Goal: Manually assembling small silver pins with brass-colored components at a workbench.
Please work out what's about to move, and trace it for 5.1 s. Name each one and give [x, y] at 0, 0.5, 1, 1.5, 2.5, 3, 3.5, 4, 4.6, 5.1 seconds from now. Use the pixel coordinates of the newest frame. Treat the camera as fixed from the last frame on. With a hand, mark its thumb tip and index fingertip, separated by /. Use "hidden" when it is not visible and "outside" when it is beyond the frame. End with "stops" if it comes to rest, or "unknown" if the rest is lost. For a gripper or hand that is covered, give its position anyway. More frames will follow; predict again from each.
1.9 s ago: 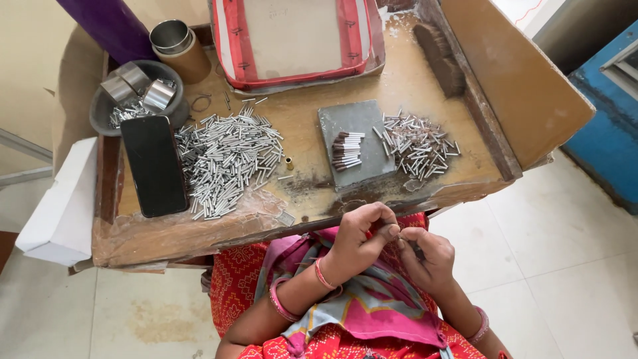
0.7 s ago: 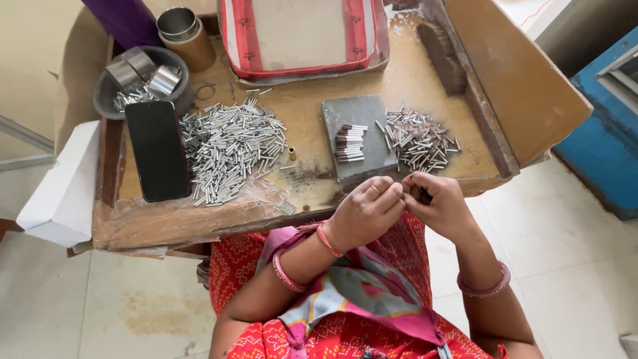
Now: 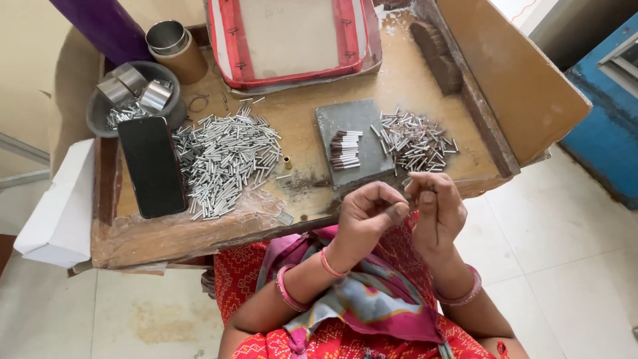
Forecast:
silver ferrule with brown bristles: [392, 187] [389, 199] [384, 209] [391, 215] [410, 236] [398, 234] [402, 240] [394, 230] stops
left hand: [402, 207]/[400, 205] [384, 190]/[381, 188] [392, 211]/[389, 210] [382, 207]/[384, 204] [406, 237]/[409, 232] [392, 224]/[393, 226] [398, 229]/[397, 231] [391, 221]/[388, 222] [390, 221]/[386, 222] [395, 225]/[389, 222]
right hand: [434, 194]/[423, 176] [402, 210]/[395, 190] [398, 224]/[392, 196] [408, 231]/[402, 218] [413, 237]/[416, 234] [401, 254]/[401, 250] [407, 248]/[404, 241] [391, 245]/[388, 235] [373, 252]/[370, 244] [377, 255]/[374, 245]

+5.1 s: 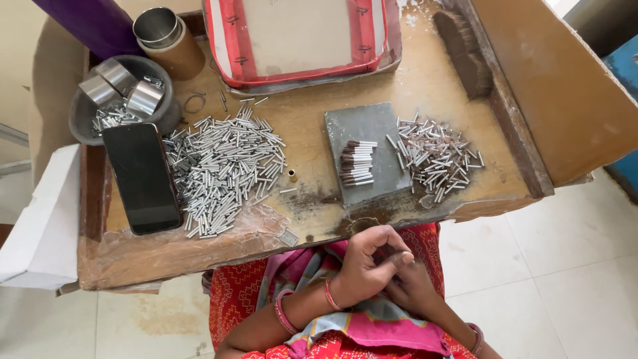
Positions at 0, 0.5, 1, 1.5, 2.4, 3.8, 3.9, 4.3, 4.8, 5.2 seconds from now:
silver ferrule with brown bristles: [409, 258] [411, 259] [412, 260] [421, 259] [425, 268] [404, 277] [406, 277] [409, 266] [414, 265] [413, 258]
left hand: [409, 257]/[402, 254] [409, 257]/[404, 255] [412, 252]/[409, 252] [421, 263]/[421, 258] [426, 272]/[421, 264] [407, 278]/[403, 279] [407, 278]/[405, 277] [412, 270]/[407, 265] [418, 261]/[411, 259] [418, 258]/[407, 256]
right hand: [384, 276]/[382, 265] [392, 280]/[392, 269] [413, 267]/[417, 261] [419, 263]/[425, 261] [425, 267]/[427, 265] [407, 293]/[406, 291] [403, 292]/[400, 287] [401, 270]/[402, 270] [401, 263]/[398, 257] [411, 264]/[409, 259]

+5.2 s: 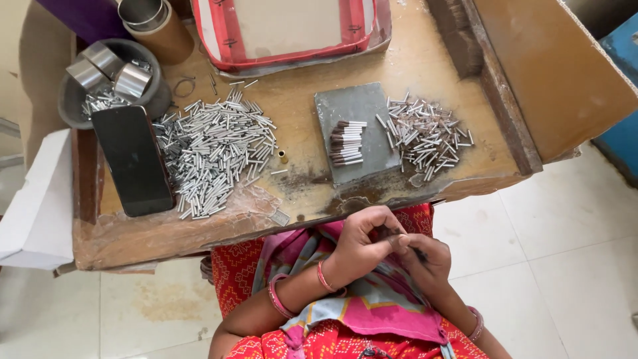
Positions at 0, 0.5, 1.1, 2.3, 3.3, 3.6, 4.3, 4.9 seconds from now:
silver ferrule with brown bristles: [402, 239] [402, 241] [410, 240] [400, 258] [409, 263] [412, 268] [385, 249] [394, 255]
left hand: [406, 238]/[395, 236] [404, 243]/[398, 242] [408, 248]/[411, 238] [402, 258]/[399, 259] [407, 266]/[407, 261] [410, 278]/[407, 274] [385, 253]/[382, 248] [393, 264]/[393, 258]
right hand: [401, 245]/[399, 241] [404, 247]/[404, 241] [410, 248]/[414, 245] [405, 278]/[411, 280] [409, 271]/[407, 266] [424, 274]/[422, 262] [386, 268]/[384, 259] [407, 252]/[404, 257]

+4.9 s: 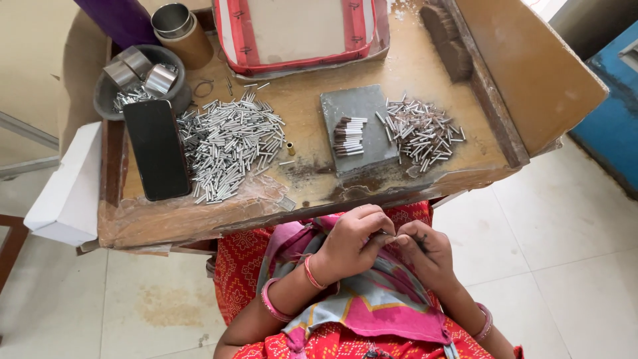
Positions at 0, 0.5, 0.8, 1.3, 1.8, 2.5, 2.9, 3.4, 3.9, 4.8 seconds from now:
silver ferrule with brown bristles: [391, 236] [385, 215] [353, 152] hidden hidden [349, 149] stops
silver ferrule with brown bristles: hidden hidden [397, 161] [405, 158] [405, 172] [408, 177] [401, 174] [404, 189] [399, 204] [419, 217]
left hand: [389, 238]/[388, 231] [378, 217]/[378, 213] [355, 145]/[349, 140] [370, 145]/[367, 142] [406, 159]/[403, 154] [394, 177]/[406, 168] [396, 166]/[398, 162] [395, 177]/[395, 175] [393, 194]/[394, 190] [414, 217]/[416, 212]
right hand: [403, 236]/[401, 241] [403, 204]/[404, 200] [394, 166]/[402, 153] [412, 167]/[417, 157] [411, 173]/[416, 164] [415, 174]/[415, 166] [418, 190]/[410, 170] [417, 201]/[409, 179] [414, 215]/[405, 200] [418, 218]/[420, 218]

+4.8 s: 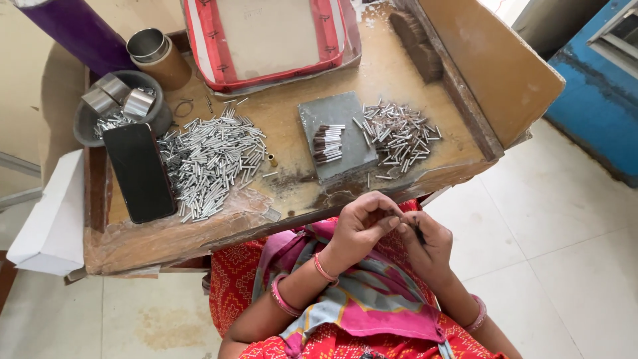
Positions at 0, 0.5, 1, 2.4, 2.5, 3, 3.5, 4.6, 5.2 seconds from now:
silver ferrule with brown bristles: [402, 220] [397, 223] [396, 223] [383, 194] [388, 190] [383, 204] stops
left hand: [396, 221]/[398, 216] [398, 225]/[389, 220] [393, 221]/[388, 215] [372, 199]/[377, 186] [371, 190]/[376, 182] [378, 198]/[376, 196] [375, 204]/[374, 199] [378, 214]/[377, 206] [373, 197]/[372, 196]
right hand: [402, 221]/[404, 221] [400, 228]/[401, 225] [398, 226]/[398, 224] [392, 195]/[387, 191] [392, 197]/[388, 185] [393, 211]/[387, 189] [398, 223]/[389, 213] [385, 204]/[382, 202] [399, 219]/[388, 205]

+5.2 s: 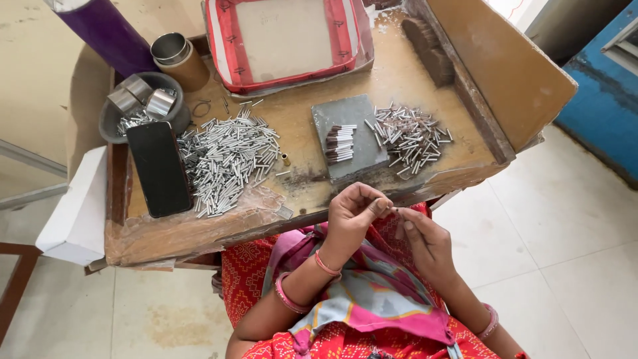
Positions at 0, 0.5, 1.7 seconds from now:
silver ferrule with brown bristles: [392, 207] [390, 214] [397, 229]
left hand: [383, 200]/[381, 200] [388, 209]/[385, 208] [390, 224]/[391, 222]
right hand: [408, 223]/[397, 210] [406, 227]/[400, 202] [399, 234]/[403, 232]

